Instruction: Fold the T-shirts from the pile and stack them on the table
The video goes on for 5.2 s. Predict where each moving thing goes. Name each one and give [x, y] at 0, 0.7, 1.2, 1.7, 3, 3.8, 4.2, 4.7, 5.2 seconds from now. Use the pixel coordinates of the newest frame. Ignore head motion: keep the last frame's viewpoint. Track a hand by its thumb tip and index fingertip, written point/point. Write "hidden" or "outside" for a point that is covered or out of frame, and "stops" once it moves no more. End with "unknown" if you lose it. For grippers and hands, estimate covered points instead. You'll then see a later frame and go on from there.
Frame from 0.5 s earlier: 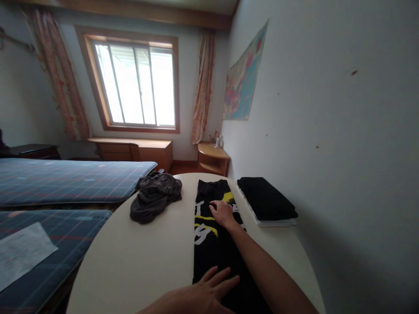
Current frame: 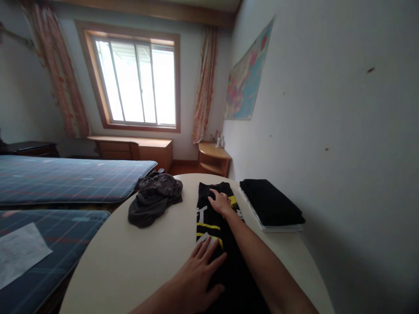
black T-shirt with yellow and white print: [223, 240] [222, 238] [220, 239] [225, 242] [227, 262] [232, 281] [232, 286] [228, 254] [228, 243]
left hand: [218, 292]/[229, 254] [222, 301]/[227, 257] [217, 283]/[230, 264] [224, 312]/[231, 263] outside/[232, 264] [187, 306]/[204, 312] outside [203, 259]/[206, 257] [204, 234]/[204, 229]
right hand: [210, 198]/[211, 192] [199, 197]/[198, 194] [198, 193]/[199, 189] [218, 200]/[218, 196] [223, 239]/[222, 225] outside/[263, 311] outside [263, 272]/[259, 269] [253, 227]/[249, 224]

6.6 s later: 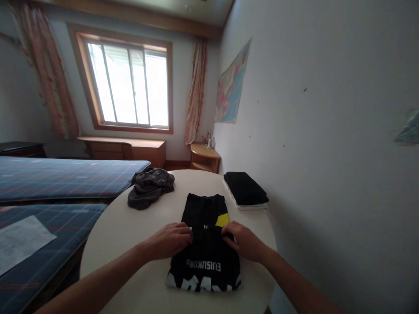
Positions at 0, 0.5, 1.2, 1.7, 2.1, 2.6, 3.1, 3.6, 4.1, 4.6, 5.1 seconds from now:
black T-shirt with yellow and white print: [205, 242] [204, 243] [207, 232] [207, 232] [206, 231] [206, 229] stops
left hand: [184, 243]/[193, 245] [189, 214]/[189, 205] [193, 189]/[195, 182] [190, 198]/[192, 189] [197, 201]/[199, 194] [190, 218]/[189, 207] [181, 220]/[184, 214] [184, 234]/[184, 219] [180, 250]/[184, 232] [180, 256]/[182, 253] [193, 267]/[205, 242]
right hand: [227, 238]/[223, 236] [219, 215]/[222, 209] [221, 193]/[220, 189] [219, 196]/[215, 191] [205, 203]/[205, 197] [215, 207]/[215, 202] [218, 211]/[218, 204] [226, 223]/[225, 215] [234, 246]/[231, 243] [238, 255]/[232, 250] [208, 268]/[203, 239]

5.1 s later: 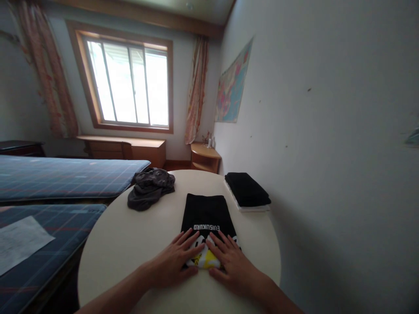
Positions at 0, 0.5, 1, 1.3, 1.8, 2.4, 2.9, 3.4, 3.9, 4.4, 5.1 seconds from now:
black T-shirt with yellow and white print: [208, 229] [210, 236] [209, 251] [209, 251] [209, 248] [208, 223] [209, 237] [208, 240] [205, 239] [209, 237] [231, 183]
left hand: [194, 270]/[207, 245] [194, 267]/[201, 267] [201, 232]/[204, 217] [194, 215]/[197, 205] [192, 207]/[193, 204] [188, 201]/[192, 194] [181, 254]/[187, 245] [206, 232]/[205, 216] [187, 221]/[190, 214] [191, 216]/[194, 210] [199, 233]/[201, 218]
right hand: [210, 272]/[205, 241] [210, 278]/[202, 262] [213, 235]/[212, 220] [224, 216]/[224, 208] [225, 209]/[225, 206] [228, 200]/[227, 198] [240, 252]/[236, 247] [207, 229]/[206, 215] [205, 232]/[206, 219] [205, 220]/[208, 218] [230, 170]/[235, 171]

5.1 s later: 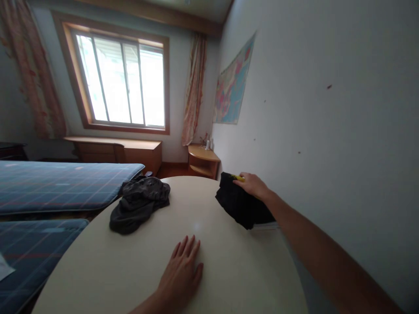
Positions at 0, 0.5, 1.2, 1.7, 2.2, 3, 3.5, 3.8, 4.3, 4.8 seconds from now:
black T-shirt with yellow and white print: [239, 201] [250, 196] [256, 199] stops
dark gray T-shirt with black lettering: [139, 203] [139, 203] [139, 203] [141, 201] [176, 226] [179, 231] [185, 223] [185, 226] [195, 269] [197, 281]
left hand: [199, 266]/[200, 242] [200, 267]/[201, 244] [197, 258]/[198, 238] [144, 220]/[143, 212] [201, 252]/[204, 254] [164, 221]/[165, 212] [184, 231]/[187, 228] [171, 221]/[171, 226] [169, 218]/[176, 223] [192, 253]/[199, 251]
right hand: [235, 181]/[239, 182] [253, 183]/[260, 184] [229, 197]/[230, 189] [210, 228]/[212, 214] [205, 229]/[205, 215] [204, 263]/[200, 227] [223, 212]/[219, 218] [224, 209]/[219, 214] [207, 244]/[202, 249] [206, 239]/[205, 211]

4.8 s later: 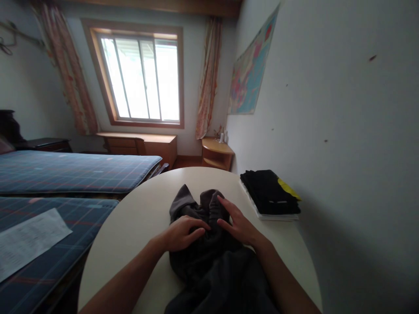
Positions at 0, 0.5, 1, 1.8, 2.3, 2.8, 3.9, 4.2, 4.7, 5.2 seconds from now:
dark gray T-shirt with black lettering: [209, 253] [212, 255] [213, 258] [211, 258] [211, 255] [212, 251] [205, 234] [204, 229] [198, 229] [197, 230]
left hand: [205, 230]/[212, 230] [188, 211]/[187, 208] [180, 204]/[179, 192] [181, 210]/[178, 201] [180, 204]/[182, 200] [173, 214]/[174, 205] [174, 213]/[176, 204] [170, 209]/[174, 200] [155, 204]/[155, 197] [154, 207]/[161, 199]
right hand: [218, 221]/[218, 197] [228, 219]/[231, 217] [225, 224]/[224, 215] [230, 207]/[230, 218] [228, 209]/[226, 206] [226, 212]/[225, 204] [220, 197]/[217, 194] [220, 192]/[217, 190] [217, 201]/[217, 201] [221, 224]/[218, 213]

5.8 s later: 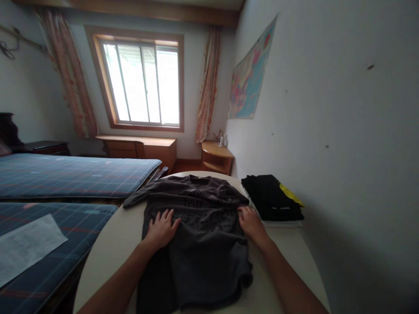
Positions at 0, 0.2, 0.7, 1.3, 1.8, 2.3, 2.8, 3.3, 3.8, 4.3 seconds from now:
dark gray T-shirt with black lettering: [196, 235] [195, 232] [191, 230] [192, 231] [194, 227] [196, 225] [201, 225] [201, 223] [198, 259] [198, 274]
left hand: [178, 219]/[172, 210] [168, 211]/[164, 205] [174, 218]/[172, 208] [170, 217]/[166, 208] [172, 215]/[168, 206] [172, 214]/[172, 205] [182, 219]/[183, 206] [184, 219]/[183, 203] [174, 272]/[177, 242] [176, 252]/[176, 234]
right hand: [238, 214]/[235, 211] [233, 221]/[234, 215] [228, 213]/[227, 212] [226, 221]/[227, 220] [239, 206]/[237, 209] [244, 210]/[241, 203] [248, 209]/[241, 202] [214, 235]/[211, 216] [215, 308]/[207, 265] [222, 297]/[217, 262]

